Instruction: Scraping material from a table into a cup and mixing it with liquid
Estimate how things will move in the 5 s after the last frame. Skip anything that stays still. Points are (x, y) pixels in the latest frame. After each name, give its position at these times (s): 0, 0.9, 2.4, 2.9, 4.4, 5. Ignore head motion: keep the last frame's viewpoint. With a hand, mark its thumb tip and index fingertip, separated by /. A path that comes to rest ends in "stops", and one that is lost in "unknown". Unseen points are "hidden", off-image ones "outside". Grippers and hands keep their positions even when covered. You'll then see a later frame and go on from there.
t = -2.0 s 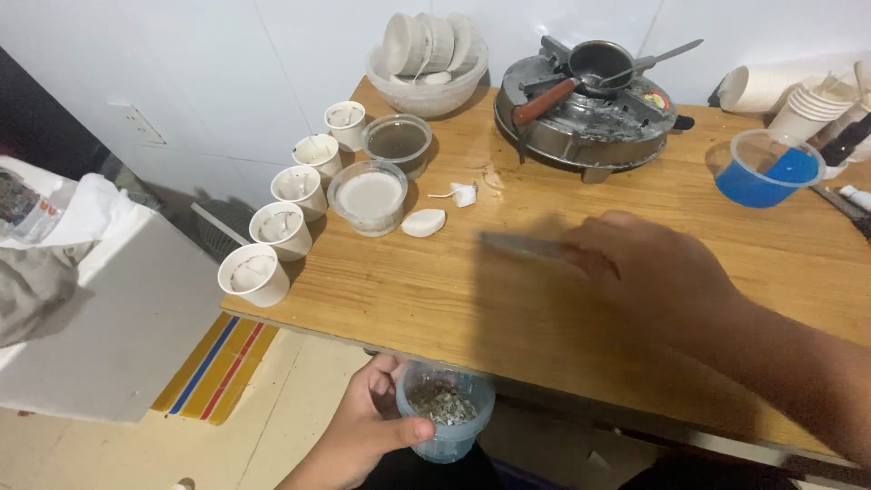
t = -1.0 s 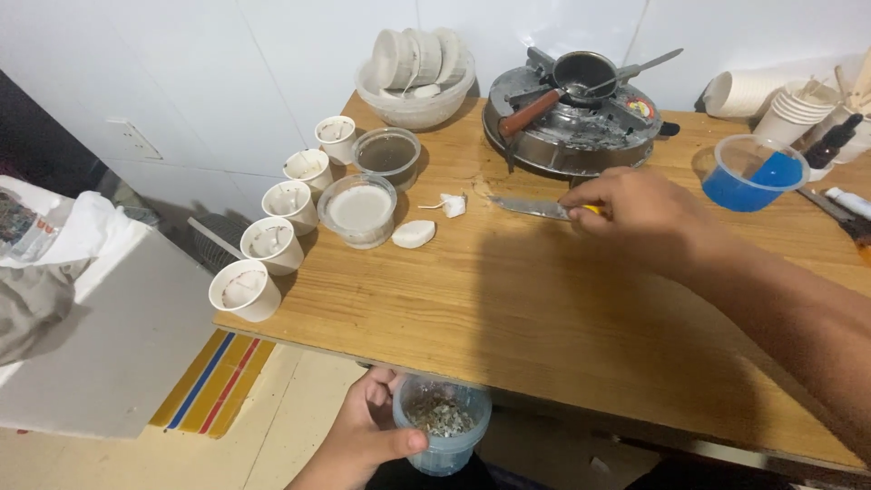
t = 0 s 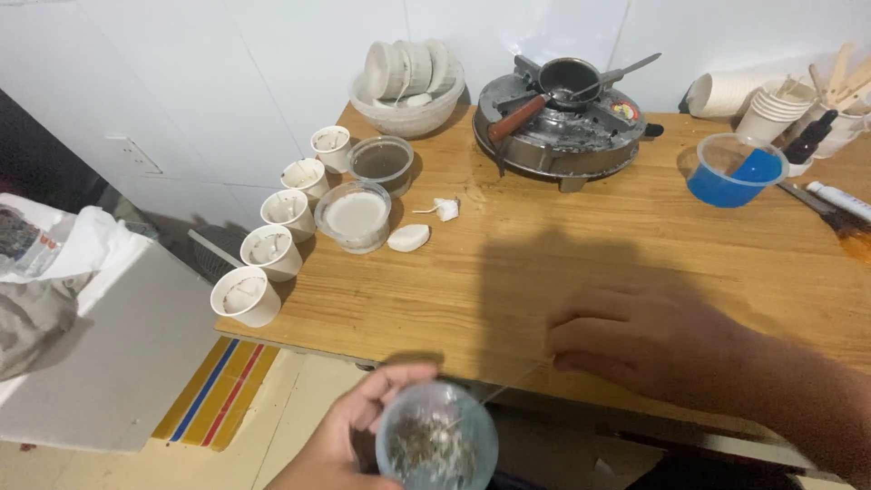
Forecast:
knife with yellow handle: (547, 362) (749, 186) (734, 216) (792, 175) (775, 167) (657, 226)
clear plastic cup with wax scraps: (437, 440) (612, 235) (612, 238) (607, 238) (593, 227) (594, 227)
left hand: (411, 487)/(439, 370) (618, 281)/(605, 192) (636, 275)/(609, 198) (630, 279)/(603, 198) (619, 263)/(587, 192) (624, 264)/(587, 194)
right hand: (563, 355)/(557, 353) (751, 178)/(755, 199) (729, 218)/(722, 227) (788, 189)/(771, 173) (756, 175)/(753, 165) (656, 229)/(659, 219)

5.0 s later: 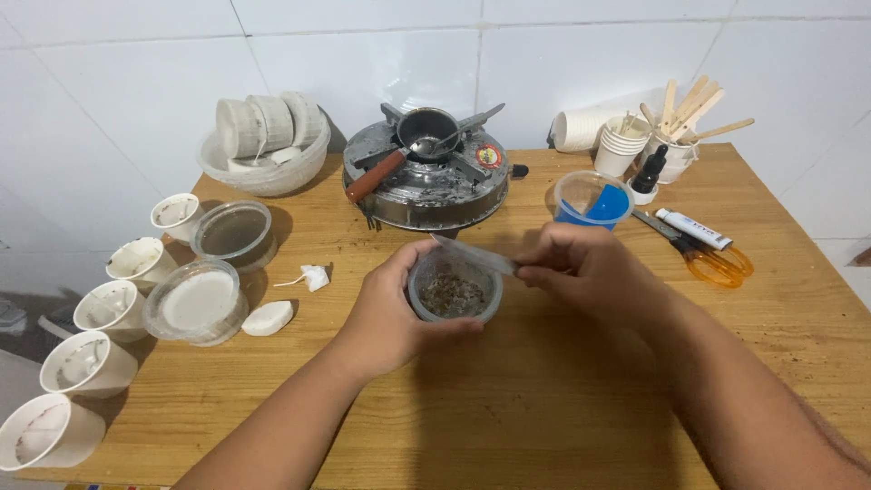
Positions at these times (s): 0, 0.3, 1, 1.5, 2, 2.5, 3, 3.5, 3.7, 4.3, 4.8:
knife with yellow handle: (524, 272) (571, 280) (524, 267) (585, 255) (584, 219) (568, 231) (578, 227) (550, 270) (598, 268) (512, 259) (538, 257)
right hand: (523, 275)/(525, 265) (573, 284)/(572, 281) (502, 266)/(499, 264) (582, 266)/(585, 268) (593, 220)/(556, 236) (567, 236)/(544, 249) (571, 228)/(567, 221) (545, 265)/(538, 262) (594, 260)/(580, 259) (506, 265)/(504, 273) (531, 248)/(546, 267)

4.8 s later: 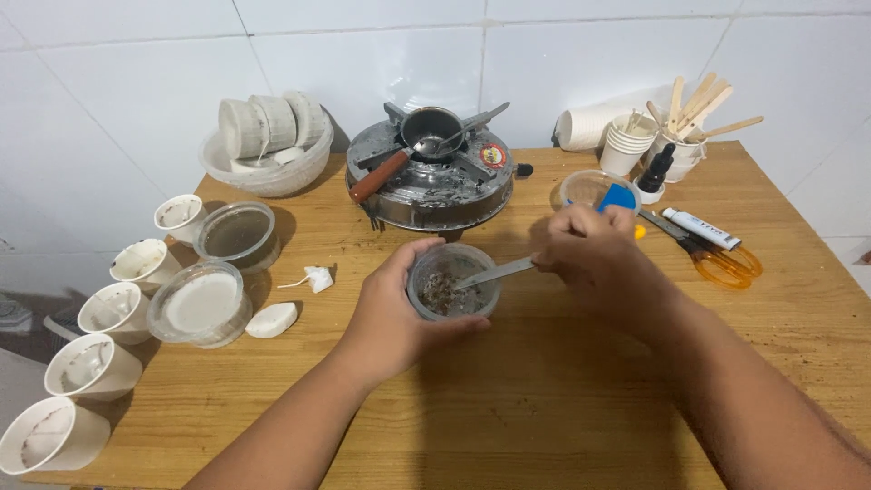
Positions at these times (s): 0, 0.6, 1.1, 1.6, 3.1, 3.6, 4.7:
knife with yellow handle: (544, 259) (570, 241) (512, 270) (573, 291) (608, 277) (579, 266) (605, 268)
clear plastic cup with wax scraps: (453, 286) (454, 285) (455, 285) (454, 286) (454, 291) (418, 280) (394, 225)
left hand: (492, 329)/(448, 247) (490, 331)/(445, 247) (490, 330)/(446, 250) (489, 332)/(447, 250) (485, 333)/(449, 250) (451, 332)/(401, 220) (415, 284)/(383, 137)
right hand: (538, 249)/(553, 268) (565, 238)/(562, 226) (513, 272)/(513, 270) (577, 295)/(578, 296) (607, 283)/(619, 281) (575, 273)/(575, 265) (558, 257)/(566, 229)

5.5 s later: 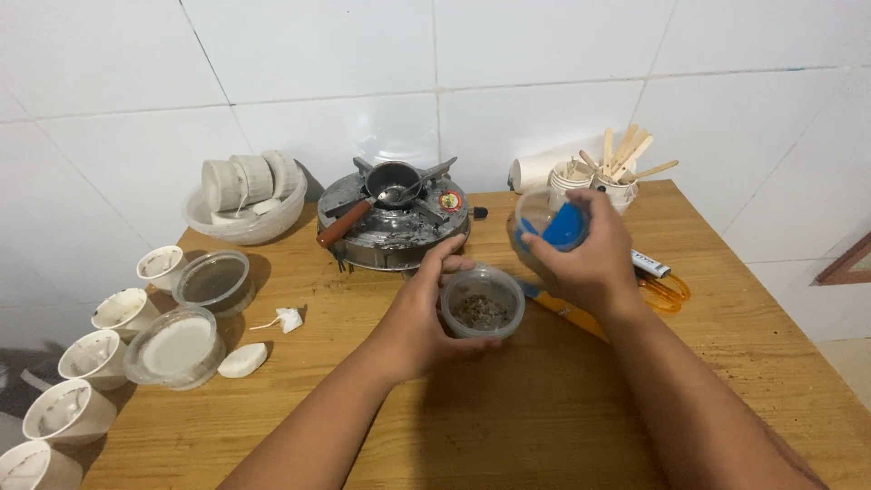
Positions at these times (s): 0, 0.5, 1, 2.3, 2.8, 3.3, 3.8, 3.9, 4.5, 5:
clear plastic cup with wax scraps: (482, 306) (473, 310) (482, 305) (490, 290) (672, 199) (675, 226) (667, 225) stops
clear plastic cup with blue wax: (550, 225) (490, 286) (484, 295) (493, 281) (680, 180) (678, 214) (670, 213) stops
left hand: (499, 352)/(462, 241) (501, 349)/(447, 229) (502, 337)/(470, 255) (501, 339)/(463, 233) (475, 306)/(472, 262) (476, 311)/(474, 278) (473, 344)/(475, 307) (450, 357)/(457, 321) (425, 364)/(431, 340) (452, 311)/(454, 285)
right hand: (525, 244)/(572, 196) (479, 320)/(492, 233) (477, 328)/(479, 257) (507, 318)/(502, 223) (705, 182)/(707, 159) (686, 199)/(716, 210) (692, 190)/(719, 190) (663, 219)/(669, 225) (607, 267)/(612, 283) (580, 249)/(573, 261)

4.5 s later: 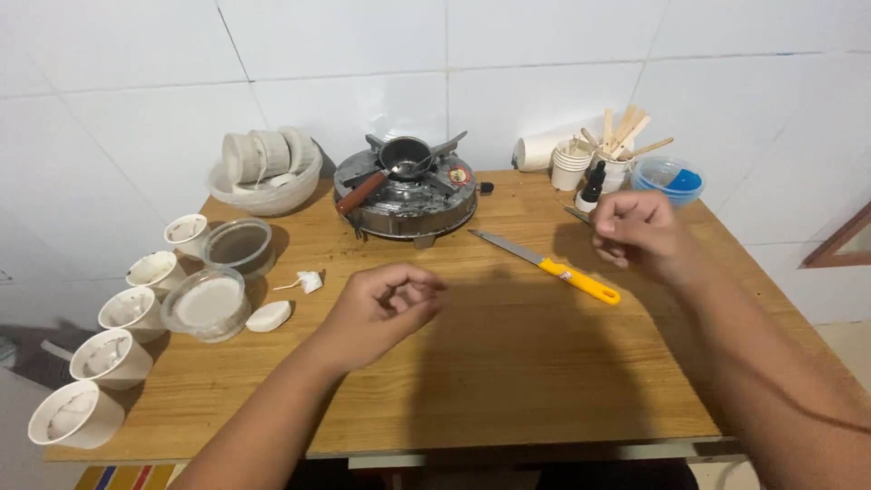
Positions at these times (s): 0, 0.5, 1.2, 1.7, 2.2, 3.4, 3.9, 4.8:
left hand: (436, 311)/(442, 291) (461, 266)/(462, 244) (456, 287)/(461, 264) (455, 276)/(458, 255) (446, 280)/(449, 262) (457, 274)/(458, 264) (455, 283)/(456, 273) (454, 283)/(457, 274)
right hand: (602, 224)/(605, 240) (577, 211)/(571, 223) (562, 238)/(560, 247) (566, 237)/(563, 243) (553, 255)/(547, 256) (549, 244)/(559, 260) (558, 257)/(561, 273) (545, 267)/(548, 273)

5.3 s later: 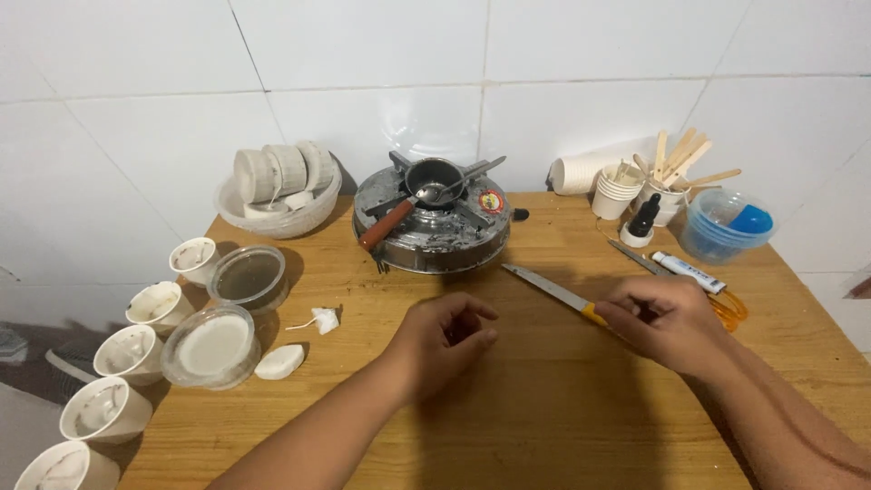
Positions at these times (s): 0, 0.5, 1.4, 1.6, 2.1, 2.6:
left hand: (493, 332)/(494, 321) (499, 325)/(501, 315) (477, 339)/(480, 326) (476, 340)/(479, 324) (471, 331)/(473, 309) (511, 297)/(512, 280)
right hand: (599, 306)/(616, 329) (593, 292)/(599, 305) (616, 313)/(634, 338) (606, 312)/(613, 329) (507, 301)/(515, 304) (517, 294)/(520, 304)

